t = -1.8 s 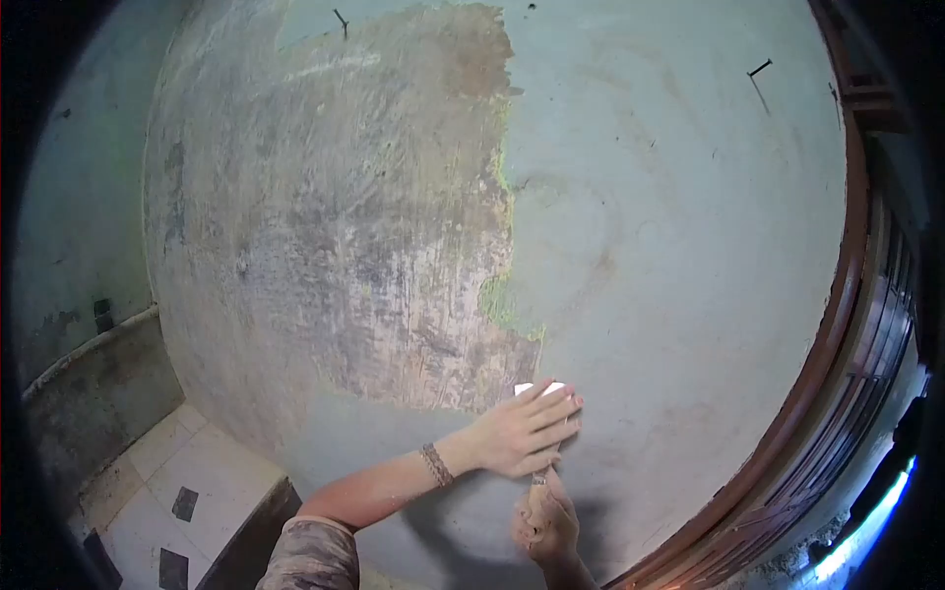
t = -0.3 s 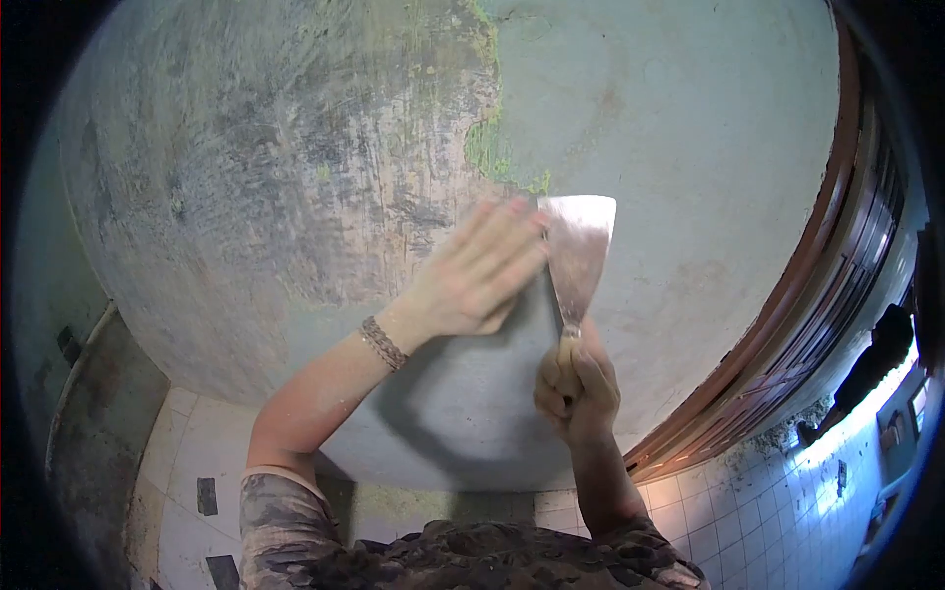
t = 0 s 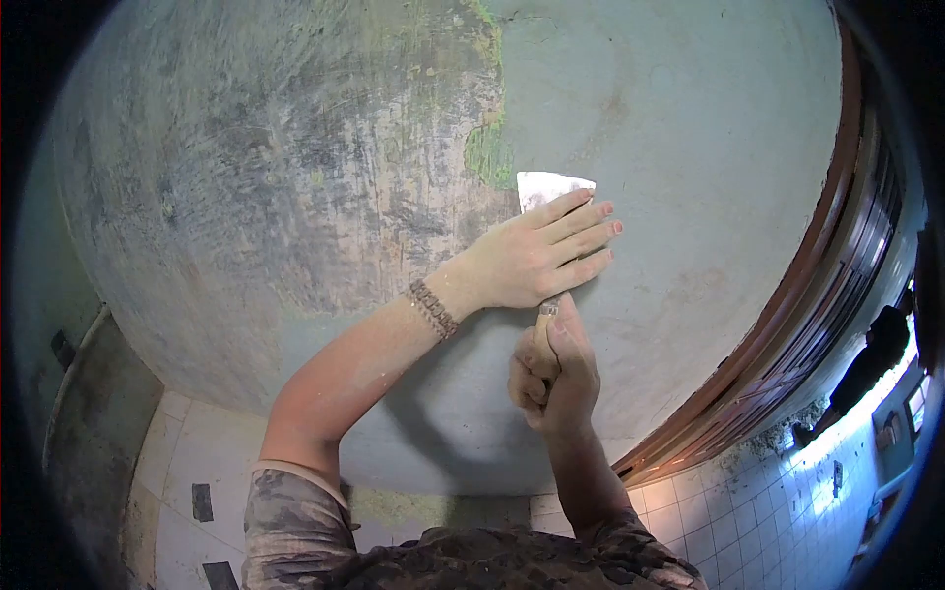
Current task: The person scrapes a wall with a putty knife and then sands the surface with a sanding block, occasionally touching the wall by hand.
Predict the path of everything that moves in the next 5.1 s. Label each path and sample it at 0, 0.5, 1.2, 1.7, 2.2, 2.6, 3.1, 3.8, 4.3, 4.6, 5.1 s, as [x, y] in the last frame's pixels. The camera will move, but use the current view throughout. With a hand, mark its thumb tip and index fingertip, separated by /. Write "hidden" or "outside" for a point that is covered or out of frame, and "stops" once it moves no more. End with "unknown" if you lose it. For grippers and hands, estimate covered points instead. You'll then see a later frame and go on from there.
putty knife with wooden handle: [549, 292] [590, 201] [596, 200] [551, 123] [528, 94] [549, 43] [548, 262] [540, 252] [529, 230] [526, 243] [529, 242]
left hand: [574, 267]/[610, 245] [618, 186]/[634, 169] [625, 181]/[632, 162] [593, 98]/[595, 73] [575, 64]/[573, 39] [584, 24]/outside [466, 186]/[451, 119] [554, 216]/[575, 179] [554, 179]/[568, 150] [548, 197]/[567, 169] [550, 190]/[568, 164]
right hand: [560, 313]/[534, 285] [607, 226]/[575, 192] [614, 222]/[581, 185] [569, 133]/[538, 101] [545, 98]/[513, 84] [571, 45]/[534, 46] [554, 308]/[570, 262] [527, 297]/[536, 243] [525, 272]/[512, 209] [514, 273]/[515, 225] [517, 270]/[511, 230]

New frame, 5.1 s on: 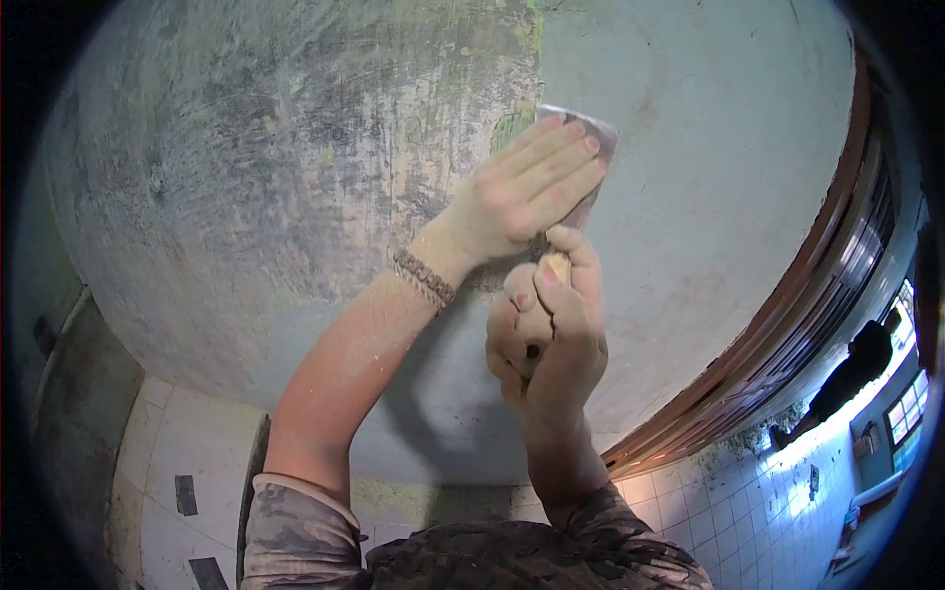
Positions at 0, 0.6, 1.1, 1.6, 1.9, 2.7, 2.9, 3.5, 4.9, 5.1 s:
putty knife with wooden handle: [561, 239] [586, 210] [593, 206] [586, 248] [588, 235] [589, 221] [586, 247] [594, 216] [580, 53] [583, 76]
left hand: [580, 187]/[605, 163] [597, 162]/[619, 140] [599, 159]/[618, 139] [590, 192]/[613, 171] [591, 187]/[610, 164] [595, 184]/[614, 158] [592, 192]/[613, 165] [596, 164]/[621, 133] [604, 42]/[622, 7] [610, 57]/[624, 25]
right hand: [553, 268]/[544, 225] [589, 242]/[585, 201] [587, 254]/[581, 209] [614, 284]/[596, 230] [587, 264]/[574, 232] [578, 254]/[570, 217] [579, 279]/[571, 237] [591, 252]/[584, 202] [590, 63]/[581, 32] [597, 92]/[584, 57]

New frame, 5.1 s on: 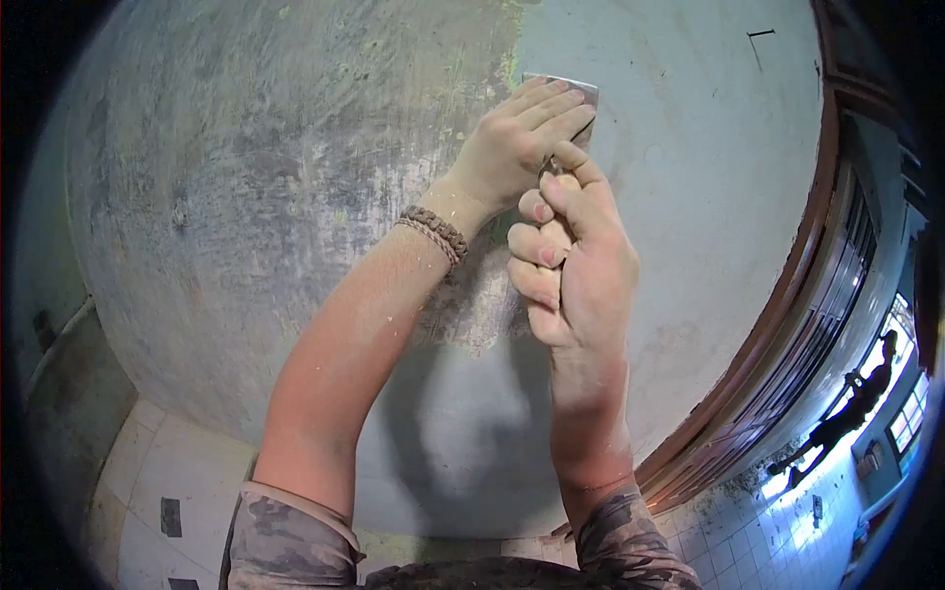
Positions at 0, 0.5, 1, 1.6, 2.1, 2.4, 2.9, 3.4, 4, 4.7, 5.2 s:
putty knife with wooden handle: [552, 162] [583, 38] [580, 32] [589, 36] outside outside [559, 18] outside outside outside outside
left hand: [578, 141]/[590, 111] [586, 45]/[612, 18] [584, 44]/[600, 13] [494, 103]/[481, 35] [444, 136]/[449, 62] [409, 171]/[413, 84] [404, 194]/[405, 92] unknown
right hand: [557, 181]/[551, 149] [589, 34]/[580, 21] [582, 24]/[562, 13] [602, 68]/[593, 43] outside/[562, 4] [559, 17]/[559, 4] [553, 30]/[562, 16] outside outside outside outside

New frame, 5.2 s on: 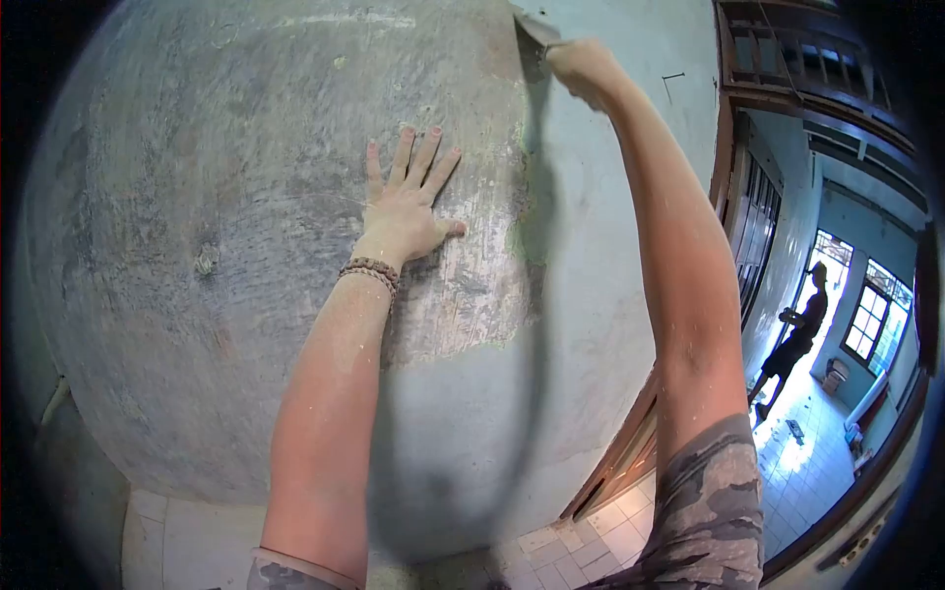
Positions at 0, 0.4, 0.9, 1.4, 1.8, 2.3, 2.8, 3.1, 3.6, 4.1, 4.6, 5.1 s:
putty knife with wooden handle: [552, 44] [560, 32] [550, 37] [551, 43] [555, 68] [547, 33] [550, 37] [553, 36] [554, 37] [555, 46] [559, 91] [555, 121]
right hand: [555, 55]/[562, 75] [560, 46]/[559, 64] [560, 54]/[545, 42] [550, 57]/[536, 49] [559, 84]/[552, 68] [545, 56]/[536, 50] [554, 55]/[543, 61] [558, 58]/[543, 48] [556, 57]/[544, 47] [559, 63]/[547, 44] [564, 107]/[554, 89] [555, 137]/[555, 115]

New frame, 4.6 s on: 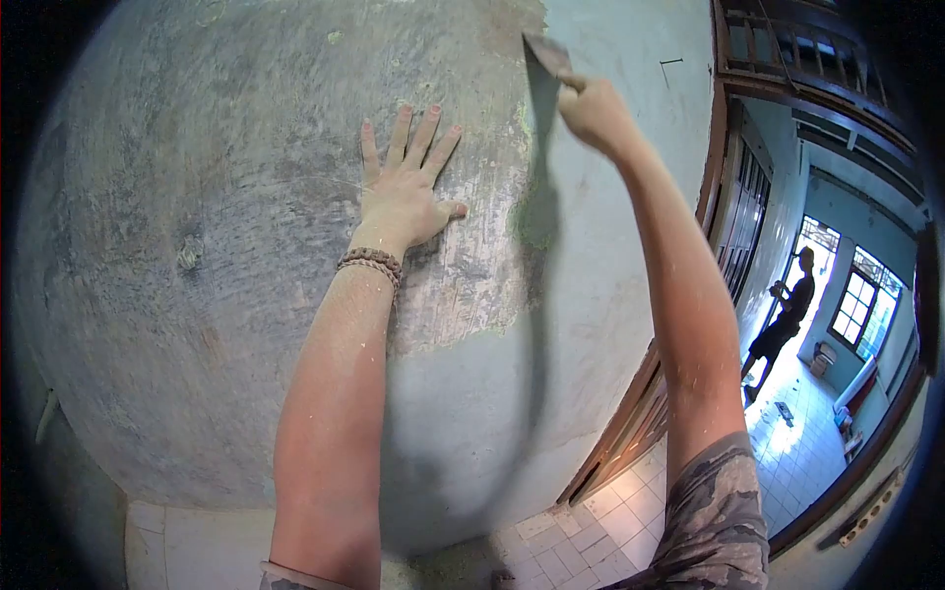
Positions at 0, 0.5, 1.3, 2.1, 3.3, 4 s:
putty knife with wooden handle: [565, 75] [559, 105] [579, 125] [576, 113] [573, 72] [565, 77]
right hand: [571, 92]/[558, 73] [560, 122]/[559, 100] [587, 142]/[574, 120] [572, 122]/[568, 109] [586, 123]/[573, 109] [556, 82]/[562, 83]

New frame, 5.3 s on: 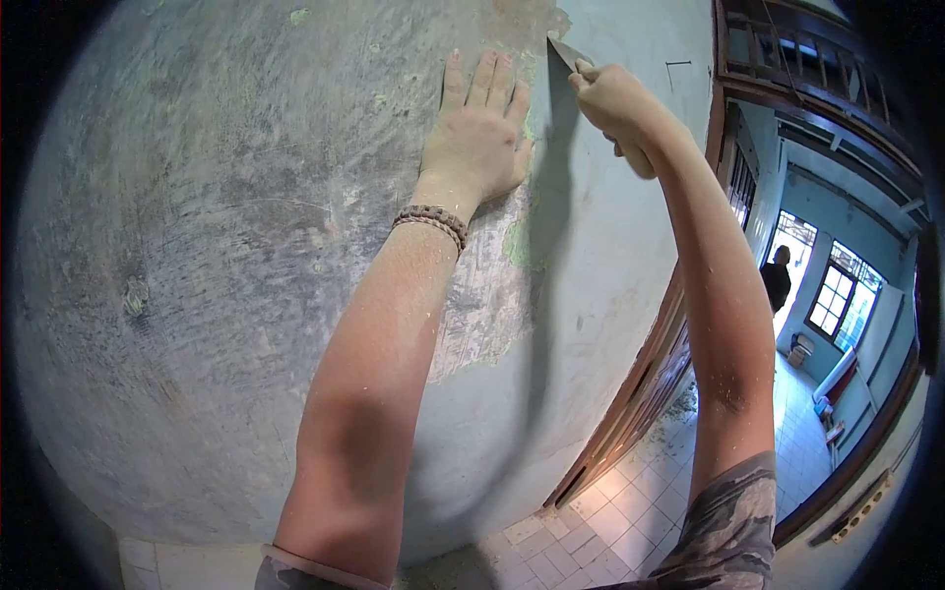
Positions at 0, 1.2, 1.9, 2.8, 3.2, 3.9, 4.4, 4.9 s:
putty knife with wooden handle: [585, 69] [586, 35] [599, 25] [583, 3] [570, 6] [586, 11] [570, 6] [575, 9]
right hand: [580, 80]/[580, 88] [577, 39]/[579, 36] [599, 34]/[605, 59] [576, 9]/[576, 7] [564, 10]/[570, 24] [598, 28]/[597, 44] [565, 7]/[589, 38] [573, 7]/[593, 42]

